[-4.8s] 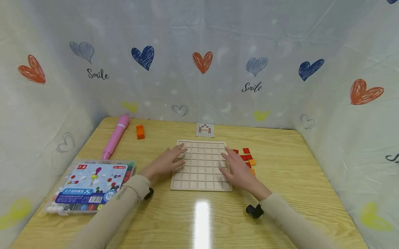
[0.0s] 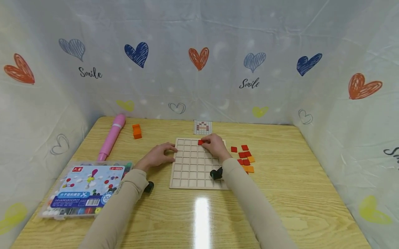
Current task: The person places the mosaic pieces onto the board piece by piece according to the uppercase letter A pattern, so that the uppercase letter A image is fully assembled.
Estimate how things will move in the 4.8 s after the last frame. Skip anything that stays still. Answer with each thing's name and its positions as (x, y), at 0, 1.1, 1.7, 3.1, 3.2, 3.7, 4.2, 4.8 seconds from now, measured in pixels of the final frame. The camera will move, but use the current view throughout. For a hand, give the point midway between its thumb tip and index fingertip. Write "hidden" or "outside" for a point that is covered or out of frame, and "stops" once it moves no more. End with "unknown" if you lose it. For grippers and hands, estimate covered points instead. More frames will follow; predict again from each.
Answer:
right hand: (200, 142) (205, 143) (223, 156) (246, 175) (246, 176) (245, 175) (243, 177) (241, 179)

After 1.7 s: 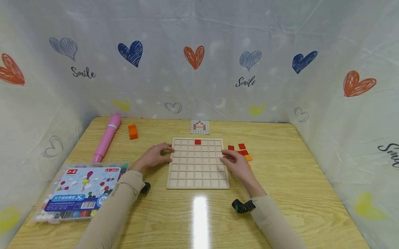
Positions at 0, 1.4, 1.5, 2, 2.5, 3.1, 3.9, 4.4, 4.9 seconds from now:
red square mosaic tile: (242, 174) (242, 174) (242, 174) (242, 173) (241, 175) (240, 177) (219, 157) (202, 148) (193, 148)
right hand: (220, 155) (243, 174) (243, 174) (242, 174) (241, 176) (238, 178) (217, 159) (201, 149) (192, 148)

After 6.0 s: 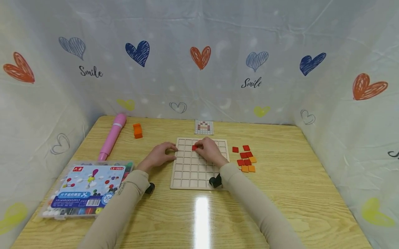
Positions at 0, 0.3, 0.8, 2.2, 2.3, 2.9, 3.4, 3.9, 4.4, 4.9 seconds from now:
right hand: (194, 147) (193, 147) (205, 150) (242, 172) (242, 171) (239, 169) (237, 173) (241, 178) (241, 177) (235, 168)

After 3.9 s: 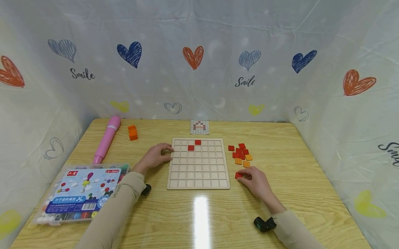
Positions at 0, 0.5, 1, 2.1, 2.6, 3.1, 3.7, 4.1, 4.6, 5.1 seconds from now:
red square mosaic tile: (239, 176) (239, 175) (232, 166) (205, 148) stops
right hand: (237, 176) (237, 175) (230, 166) (205, 147) (203, 147) (203, 147) (207, 145) (219, 144) (234, 143) (244, 143)

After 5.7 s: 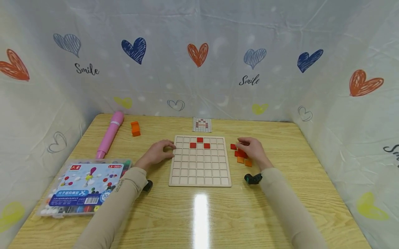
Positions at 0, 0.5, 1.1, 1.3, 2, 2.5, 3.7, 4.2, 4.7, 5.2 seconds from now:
red square mosaic tile: (233, 147) (233, 147) (235, 152) (234, 152) (235, 145) (219, 142) (186, 151) stops
right hand: (236, 142) (232, 147) (234, 152) (234, 152) (232, 146) (219, 143) (185, 150) (184, 151) (185, 151) (203, 146)

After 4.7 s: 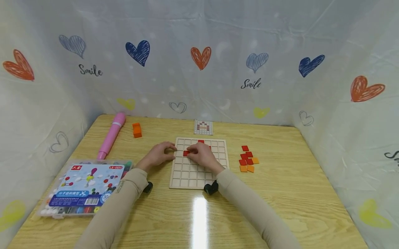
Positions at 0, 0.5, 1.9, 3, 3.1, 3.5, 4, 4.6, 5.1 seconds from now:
red square mosaic tile: (245, 148) (245, 148) (245, 148) (234, 148) (234, 148) (234, 146) (222, 148) (195, 158) (186, 160)
right hand: (186, 153) (204, 149) (245, 146) (234, 148) (234, 149) (234, 147) (221, 149) (194, 158) (185, 160)

